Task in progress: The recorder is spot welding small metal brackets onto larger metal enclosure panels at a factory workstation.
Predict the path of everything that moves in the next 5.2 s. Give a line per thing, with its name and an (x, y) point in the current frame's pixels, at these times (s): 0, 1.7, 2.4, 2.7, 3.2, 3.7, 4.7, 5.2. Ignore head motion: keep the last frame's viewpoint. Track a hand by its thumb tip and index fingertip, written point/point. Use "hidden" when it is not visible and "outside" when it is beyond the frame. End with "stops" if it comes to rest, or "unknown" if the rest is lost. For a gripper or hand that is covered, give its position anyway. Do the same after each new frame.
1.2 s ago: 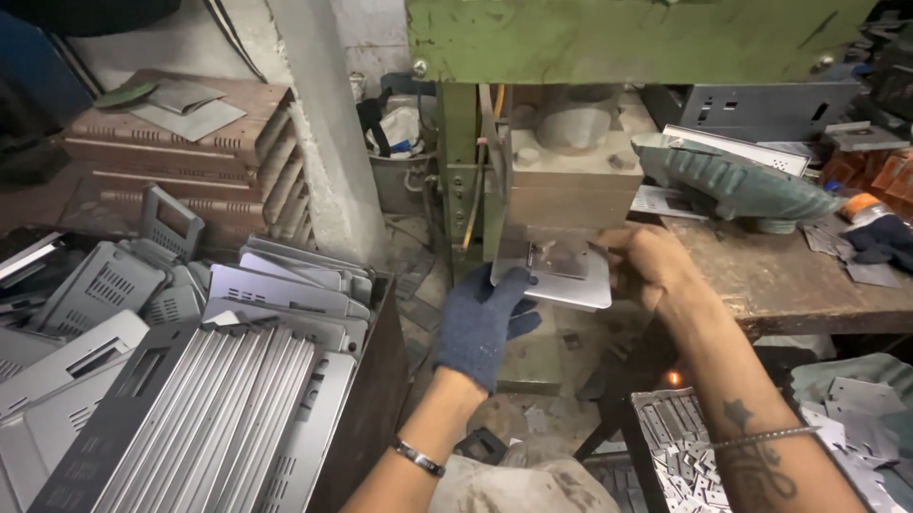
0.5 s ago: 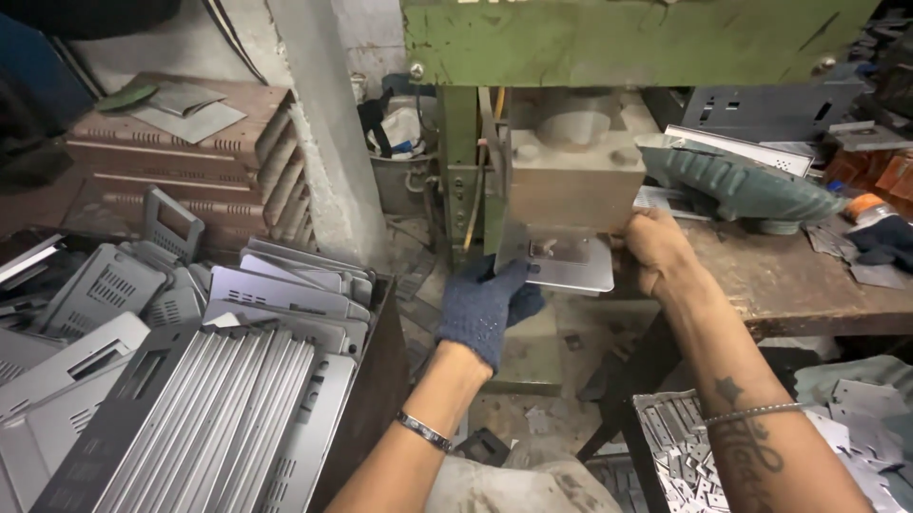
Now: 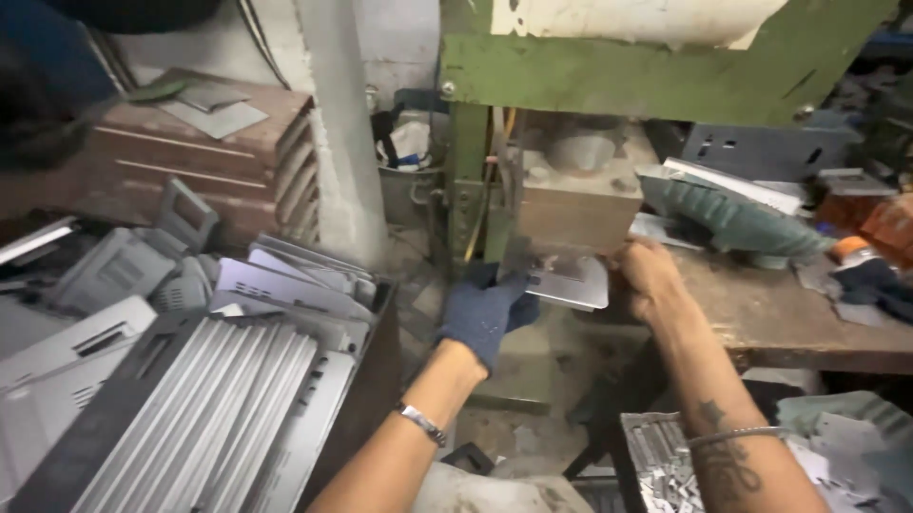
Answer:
vented metal panel with square cutout: hidden (192, 326) (511, 382) (543, 390) (604, 404) (598, 406) (518, 394) (514, 387)
left hand: (522, 278)/(524, 269) (280, 359)/(278, 311) (525, 491)/(527, 475) (541, 429)/(546, 404) (595, 441)/(597, 419) (582, 444)/(587, 413) (505, 444)/(512, 413) (496, 426)/(507, 402)
right hand: (604, 250)/(596, 235) (581, 385)/(569, 387) (613, 406)/(598, 400) (654, 434)/(631, 427) (744, 510)/(757, 498) (719, 498)/(728, 487) (572, 446)/(573, 429) (574, 449)/(571, 423)

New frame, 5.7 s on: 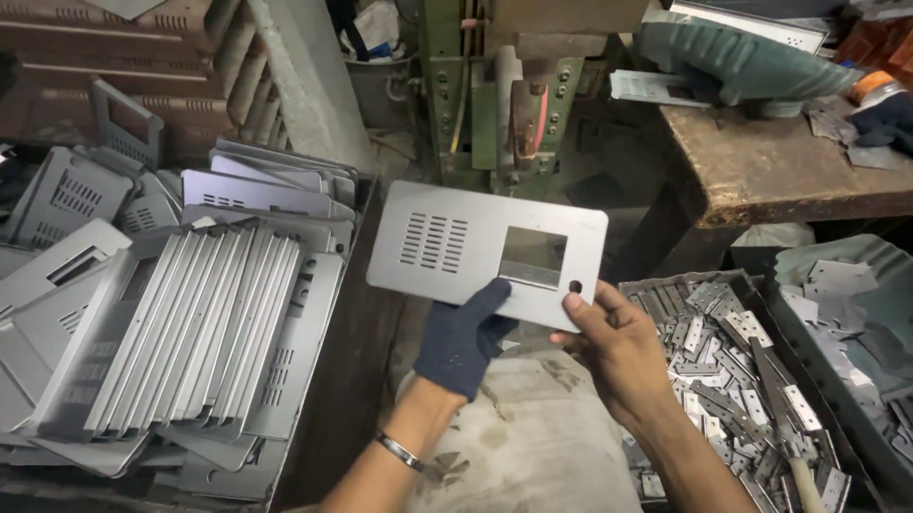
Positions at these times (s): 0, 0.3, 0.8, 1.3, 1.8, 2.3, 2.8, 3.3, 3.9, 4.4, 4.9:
vented metal panel with square cutout: (486, 254) (491, 253) (490, 249) (488, 247) (488, 240) (487, 214) (479, 153) (489, 103) (480, 104) (485, 103) (503, 105)
small metal hinge bracket: (529, 274) (534, 274) (536, 273) (538, 270) (537, 259) (539, 232) (532, 167) (537, 111) (535, 107) (532, 104) (549, 106)
left hand: (500, 288)/(494, 260) (500, 281)/(493, 258) (488, 277)/(491, 250) (489, 277)/(490, 254) (485, 268)/(490, 252) (486, 239)/(489, 220) (479, 167)/(473, 147) (486, 107)/(484, 101) (473, 112)/(468, 102) (416, 117)/(409, 108) (439, 130)/(443, 120)
right hand: (571, 299)/(562, 282) (575, 302)/(566, 282) (583, 299)/(571, 281) (584, 296)/(572, 280) (584, 282)/(573, 270) (587, 253)/(575, 245) (585, 177)/(581, 175) (583, 119)/(580, 120) (587, 121)/(579, 121) (590, 120)/(587, 122) (608, 116)/(607, 117)

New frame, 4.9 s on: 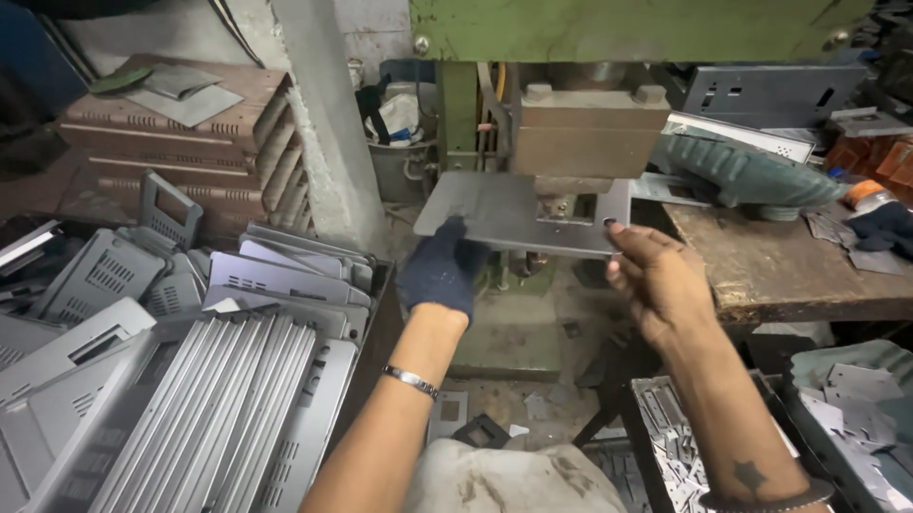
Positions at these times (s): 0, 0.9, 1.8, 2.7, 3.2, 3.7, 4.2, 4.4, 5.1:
vented metal panel with square cutout: (522, 214) (518, 217) (490, 203) (464, 229) (509, 481) (555, 443) (622, 388) (657, 359) (628, 397)
small metal hinge bracket: (565, 217) hidden (533, 210) (490, 245) hidden hidden hidden (642, 408) (593, 426)
small square notched metal plate: hidden hidden hidden hidden hidden hidden (763, 382) (684, 400) (625, 441)
left hand: (461, 232)/(465, 222) (462, 218)/(456, 207) (435, 210)/(430, 198) (444, 257)/(457, 243) (359, 340)/(372, 323) unknown
right hand: (620, 230)/(620, 231) (624, 237)/(621, 243) (584, 228)/(581, 230) (839, 386)/(818, 389) (861, 463)/(883, 466) (823, 463)/(855, 462) (793, 392)/(803, 388) (674, 409)/(697, 402) (645, 412)/(647, 387)

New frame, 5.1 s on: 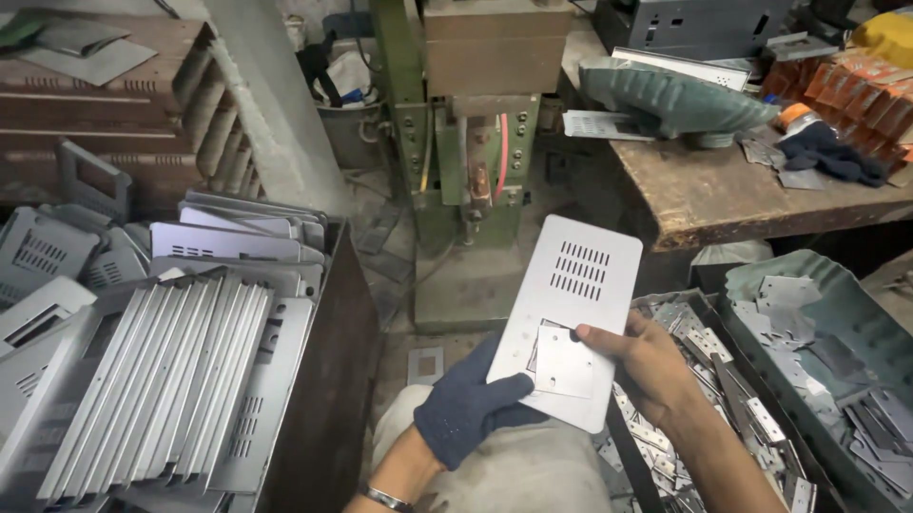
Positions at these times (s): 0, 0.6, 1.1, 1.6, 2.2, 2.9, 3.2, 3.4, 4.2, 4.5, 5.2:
vented metal panel with square cutout: (566, 321) (555, 324) (560, 310) (555, 302) (550, 300) (568, 276) (530, 194) (499, 178) (496, 187) (498, 156) (497, 166)
small metal hinge bracket: (535, 351) (522, 343) (521, 339) (516, 330) (512, 329) (531, 298) (499, 202) (473, 183) (475, 185) (475, 155) (477, 170)
small square notched metal plate: (565, 361) (550, 358) (549, 355) (542, 348) (540, 345) (559, 312) (529, 212) (504, 188) (505, 186) (505, 158) (504, 173)
left hand: (524, 382)/(531, 333) (506, 372)/(513, 340) (506, 367)/(505, 340) (502, 359)/(503, 335) (498, 358)/(501, 338) (516, 327)/(522, 307) (493, 235)/(497, 228) (466, 200)/(469, 201) (461, 206)/(465, 199) (452, 187)/(458, 174) (457, 196)/(464, 183)
right hand: (583, 333)/(588, 312) (575, 339)/(572, 318) (573, 341)/(577, 317) (571, 329)/(573, 309) (568, 328)/(569, 308) (588, 300)/(587, 283) (555, 195)/(555, 182) (528, 164)/(532, 168) (531, 164)/(527, 167) (535, 130)/(533, 132) (528, 145)/(521, 143)

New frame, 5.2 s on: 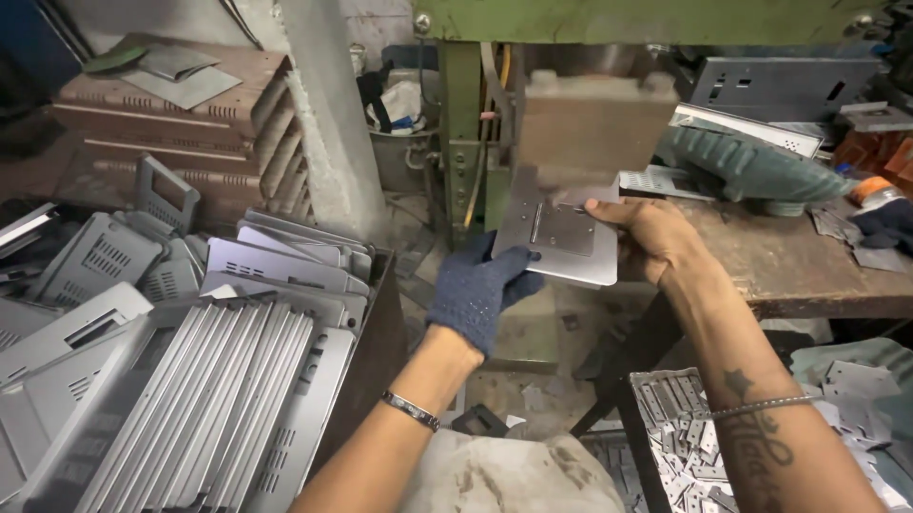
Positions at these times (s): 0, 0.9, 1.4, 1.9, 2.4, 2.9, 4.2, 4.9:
vented metal panel with square cutout: (559, 222) (553, 218) (557, 232) (576, 233) (658, 293) hidden hidden hidden
small metal hinge bracket: (538, 224) (530, 216) (539, 224) (548, 232) (597, 319) hidden hidden hidden
small square notched metal plate: (566, 229) (559, 222) (563, 224) (580, 236) (624, 345) hidden hidden hidden
flat hand file: outside outside outside outside outside outside (586, 276) (590, 293)
left hand: (519, 252)/(525, 238) (511, 253)/(513, 231) (521, 237)/(522, 221) (525, 262)/(524, 232) (556, 355)/(564, 315) (425, 350)/(406, 321) (371, 362)/(358, 322) (365, 354)/(363, 315)
right hand: (592, 202)/(583, 199) (588, 193)/(588, 194) (599, 190)/(603, 190) (613, 206)/(608, 195) (692, 325)/(678, 297) outside (621, 324)/(611, 270) (621, 355)/(594, 302)

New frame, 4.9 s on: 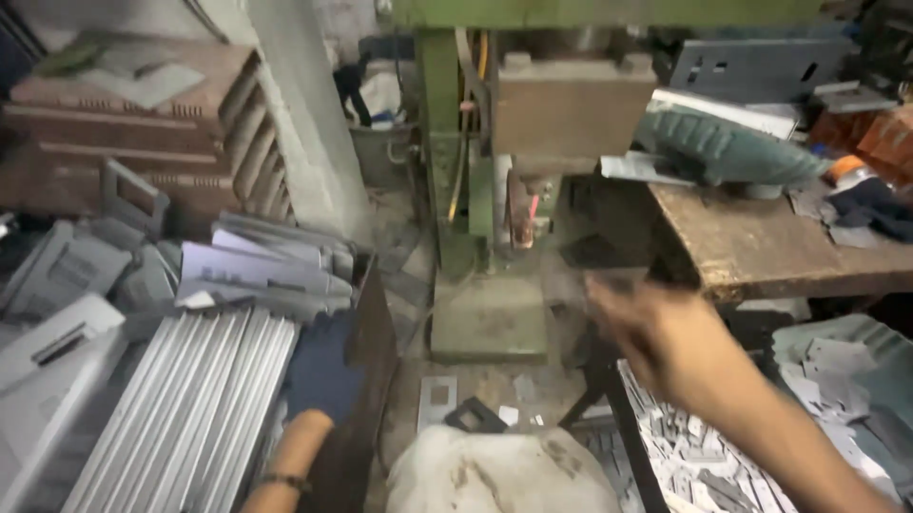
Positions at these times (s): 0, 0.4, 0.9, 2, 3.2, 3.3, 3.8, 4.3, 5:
flat hand file: (578, 278) (565, 273) (541, 232) (560, 251) (567, 263) (542, 238) (547, 259) (558, 268) (542, 259)
left hand: (356, 348)/(352, 309) (459, 219)/(469, 207) (491, 181)/(492, 166) (511, 183)/(505, 172) (523, 196)/(545, 215) (508, 183)/(531, 210) (509, 187)/(532, 208) (516, 201)/(521, 213) (509, 197)/(515, 214)
right hand: (610, 339)/(582, 287) (625, 330)/(607, 285) (585, 288)/(574, 245) (591, 305)/(585, 258) (602, 339)/(588, 282) (577, 307)/(565, 256) (572, 330)/(564, 274) (588, 352)/(580, 285) (571, 348)/(561, 279)

